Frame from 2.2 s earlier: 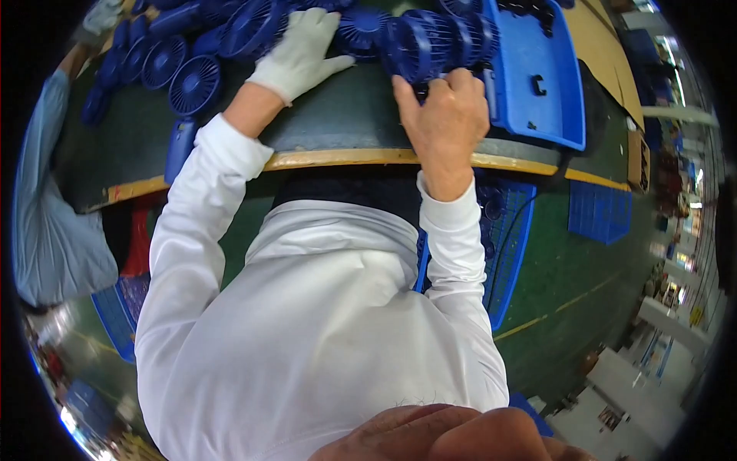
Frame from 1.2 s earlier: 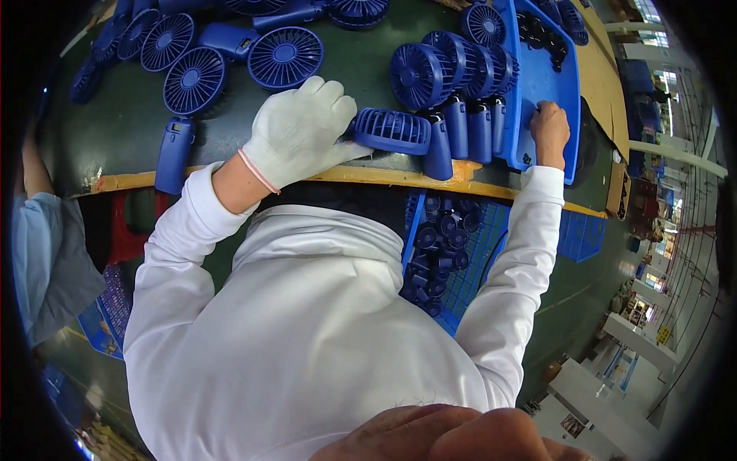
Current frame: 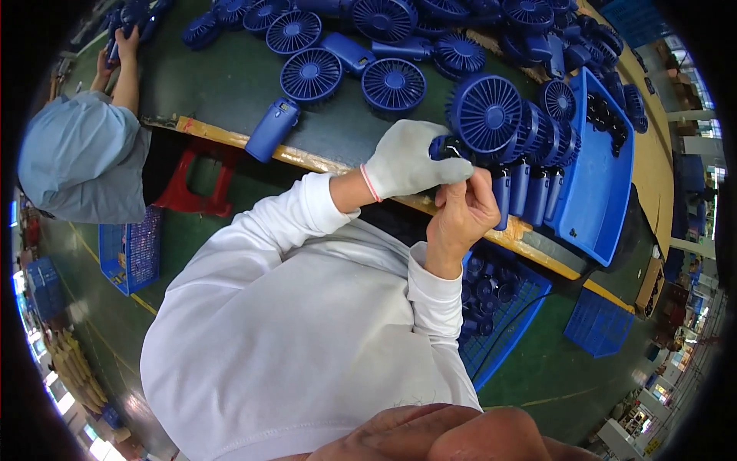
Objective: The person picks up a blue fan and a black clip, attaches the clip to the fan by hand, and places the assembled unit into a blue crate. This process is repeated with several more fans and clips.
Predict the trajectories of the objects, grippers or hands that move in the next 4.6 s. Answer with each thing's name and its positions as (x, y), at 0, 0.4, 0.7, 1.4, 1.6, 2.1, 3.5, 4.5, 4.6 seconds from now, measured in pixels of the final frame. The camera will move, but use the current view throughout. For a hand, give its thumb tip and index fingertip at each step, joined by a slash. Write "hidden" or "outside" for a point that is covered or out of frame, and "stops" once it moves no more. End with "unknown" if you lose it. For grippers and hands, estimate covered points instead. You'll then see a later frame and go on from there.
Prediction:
blue handheld fan: (474, 124) (470, 130) (468, 143) (465, 127) (461, 131) (452, 200) hidden hidden hidden
blue handheld fan: (500, 190) (500, 190) (500, 190) (503, 134) (505, 142) (497, 214) hidden hidden hidden
blue handheld fan: (524, 150) (524, 150) (524, 150) (524, 150) (533, 152) (531, 223) hidden hidden hidden
pair of blue handheld fans: (553, 159) (553, 159) (553, 159) (553, 159) (553, 159) (553, 159) (543, 141) (450, 341) hidden
blue handheld fan: (299, 92) (299, 92) (299, 92) (299, 92) (286, 71) (384, 99) (452, 164) (445, 158) (450, 171)
black clip: (451, 148) (440, 148) (460, 161) hidden hidden hidden hidden hidden hidden
left hand: (462, 165)/(436, 157) (464, 161)/(439, 154) (441, 136)/(445, 162) (283, 81)/(280, 64) (284, 83)/(265, 62) (368, 115)/(380, 82) (436, 180)/(442, 146) (427, 169)/(438, 143) (436, 186)/(445, 158)
right hand: (447, 170)/(454, 164) (464, 171)/(455, 162) (480, 157)/(449, 144) (452, 157)/(474, 154) (450, 159)/(466, 152) (441, 229)/(460, 226) (515, 153)/(528, 155) (446, 337)/(442, 342) (451, 359)/(445, 366)

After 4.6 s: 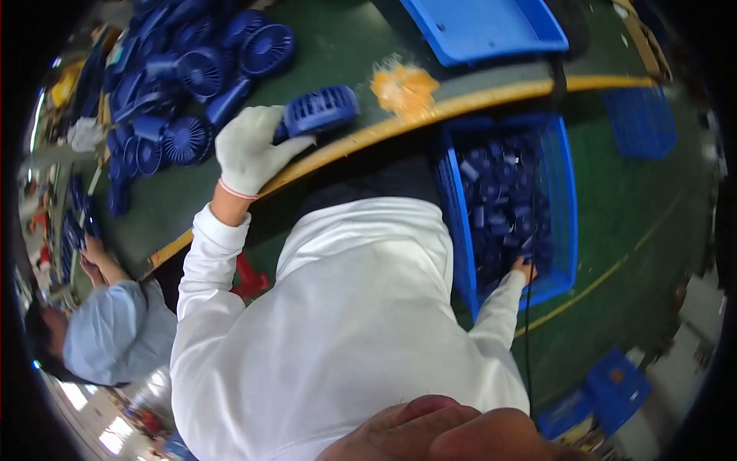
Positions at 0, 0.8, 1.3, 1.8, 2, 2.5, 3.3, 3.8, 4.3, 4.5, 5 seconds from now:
blue handheld fan: (309, 115) (343, 113) (345, 111) (339, 109) (293, 77) (269, 56) (300, 68) (319, 58) (374, 15) (381, 16) (381, 16)
blue handheld fan: hidden hidden hidden hidden hidden hidden hidden hidden (212, 104) (212, 104) (307, 125)
black clip: hidden hidden hidden outside (396, 28) (292, 82) (311, 79) hidden hidden hidden hidden
left hand: (306, 138)/(285, 115) (333, 133)/(308, 121) (335, 136)/(312, 124) (331, 136)/(302, 129) (299, 97)/(292, 107) (279, 89)/(293, 91) (294, 79)/(316, 103) (297, 97)/(308, 93) (176, 107)/(190, 75) (181, 100)/(193, 77) (304, 156)/(282, 123)
right hand: (521, 249)/(523, 258) outside outside outside (382, 38)/(393, 29) (290, 99)/(293, 85) (330, 60)/(315, 82) (300, 91)/(314, 67) (380, 34)/(393, 36) (402, 1)/outside outside

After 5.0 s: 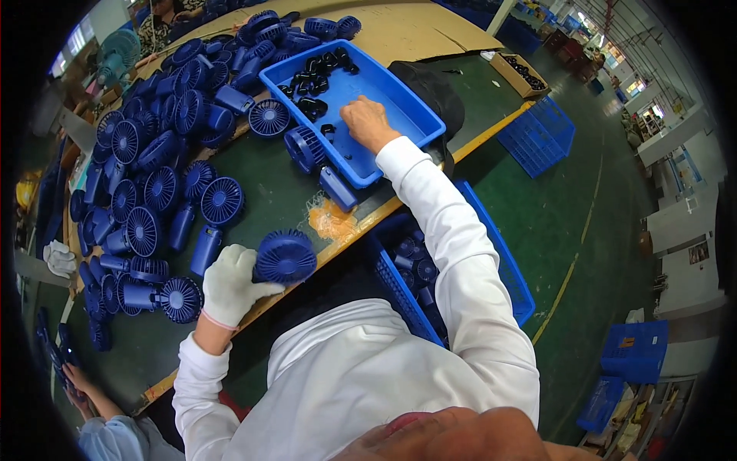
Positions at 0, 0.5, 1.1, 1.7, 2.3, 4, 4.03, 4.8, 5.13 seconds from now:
blue handheld fan: (274, 260) (279, 260) (226, 213) (270, 219) (265, 229) (283, 172) (283, 171) (272, 210) (272, 210)
blue handheld fan: hidden hidden hidden hidden hidden (270, 235) (270, 234) (279, 230) (244, 223)
black clip: (357, 118) (368, 120) (361, 226) (284, 245) (290, 236) hidden hidden hidden hidden
left hand: (278, 286)/(256, 261) (278, 277)/(256, 261) (246, 241)/(247, 231) (299, 247)/(290, 252) (265, 231)/(298, 248) (272, 264)/(248, 248) (272, 263)/(247, 248) (283, 256)/(260, 253) (252, 240)/(248, 258)
right hand: (351, 121)/(347, 118) (367, 143)/(368, 128) (346, 233)/(354, 220) (295, 247)/(293, 250) (297, 214)/(283, 231) (312, 195)/(335, 196) (309, 193)/(333, 194) (342, 121)/(343, 115) (361, 100)/(353, 94)

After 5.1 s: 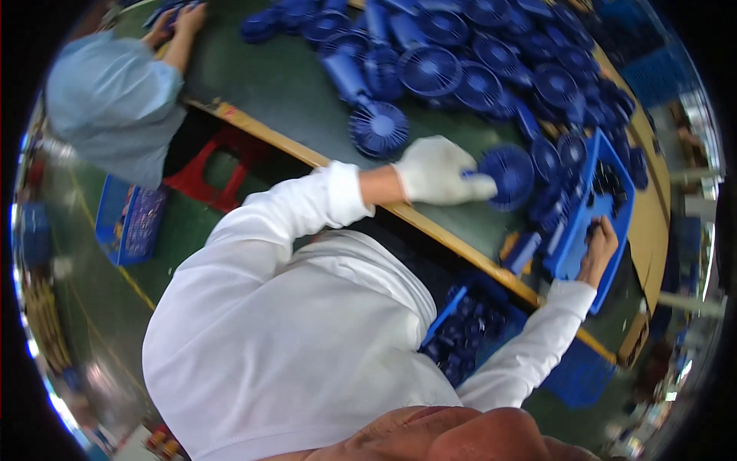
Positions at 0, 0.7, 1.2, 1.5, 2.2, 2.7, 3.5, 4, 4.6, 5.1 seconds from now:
blue handheld fan: (495, 177) (509, 178) (512, 199) (537, 226) (532, 212) hidden hidden hidden hidden hidden
blue handheld fan: hidden hidden hidden hidden hidden (492, 210) (489, 203) (493, 204) (516, 183) (488, 207)
black clip: (594, 228) (556, 224) (497, 219) hidden hidden hidden hidden hidden hidden hidden
black clip: hidden hidden hidden hidden hidden hidden (599, 206) (617, 217) (512, 250) (463, 216)
left hand: (485, 193)/(456, 187) (503, 196)/(479, 210) (503, 198)/(485, 229) (512, 205)/(506, 203) (562, 141)/(564, 122) (465, 220)/(471, 189) (463, 216)/(459, 185) (468, 220)/(452, 193) (493, 247)/(489, 223) (466, 263)/(434, 236)
right hand: (594, 226)/(595, 216) (478, 210)/(491, 204) (517, 211)/(484, 201) (510, 223)/(525, 223) (509, 225)/(521, 232) (596, 208)/(602, 215) (596, 207)/(599, 216) (612, 215)/(613, 216) (513, 261)/(509, 253) (500, 238)/(484, 236)

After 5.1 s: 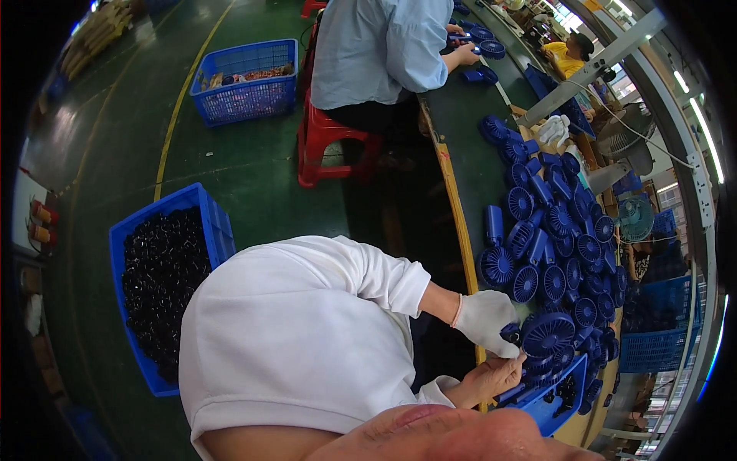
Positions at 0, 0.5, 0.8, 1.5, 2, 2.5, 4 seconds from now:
blue handheld fan: (537, 368) (537, 368) (533, 370) (525, 375) (414, 435) hidden hidden
blue handheld fan: hidden (545, 357) (545, 357) (530, 360) (421, 422) hidden hidden
blue handheld fan: (538, 335) (492, 357) (508, 375) (520, 337) (399, 404) hidden hidden
blue handheld fan: (495, 254) (495, 254) (495, 254) (495, 254) (486, 281) (498, 334) (544, 331)
black clip: (512, 335) (475, 353) hidden hidden hidden hidden hidden
left hand: (506, 357)/(492, 334) (483, 342)/(472, 356) (478, 356)/(488, 353) (477, 259)/(497, 244) (478, 281)/(497, 264) (482, 325)/(503, 317) (518, 334)/(510, 338)
right hand: (515, 363)/(504, 358) (484, 353)/(486, 343) (495, 363)/(507, 365) (496, 347)/(504, 357) (380, 401)/(385, 413) (438, 420)/(437, 421) (527, 351)/(538, 347)

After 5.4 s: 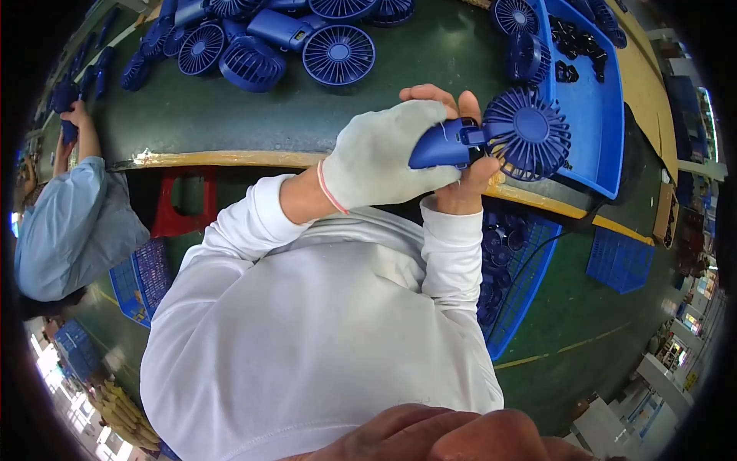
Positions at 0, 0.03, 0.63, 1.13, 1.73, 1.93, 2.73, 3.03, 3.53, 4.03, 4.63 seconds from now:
blue handheld fan: (501, 136) (501, 135) (511, 71) (489, 72) (489, 72) (489, 72) (489, 72) (489, 72) hidden hidden hidden
blue handheld fan: (325, 48) (325, 48) (389, 89) (437, 124) (403, 67) (378, 39) (416, 76) (396, 77) (469, 100) (520, 114) hidden
blue handheld fan: hidden hidden hidden hidden hidden hidden hidden hidden hidden (412, 44) (456, 89)
black clip: hidden hidden hidden hidden (549, 112) (459, 108) (394, 104) (367, 118) hidden hidden hidden
left hand: (442, 163)/(447, 124) (445, 164)/(449, 118) (375, 129)/(387, 74) (413, 150)/(398, 115) (390, 88)/(366, 92) (380, 79)/(392, 83) (412, 134)/(377, 130) (383, 129)/(371, 117) (414, 124)/(411, 117) (391, 75)/(374, 79) (440, 107)/(417, 73)
right hand: (497, 167)/(446, 94) (503, 170)/(458, 95) (495, 107)/(511, 88) (561, 75)/(564, 74) (539, 127)/(546, 107) (450, 126)/(460, 109) (425, 102)/(408, 103) (420, 94)/(373, 83) (429, 113)/(443, 94) (567, 78)/(576, 94) (576, 64)/(581, 60)

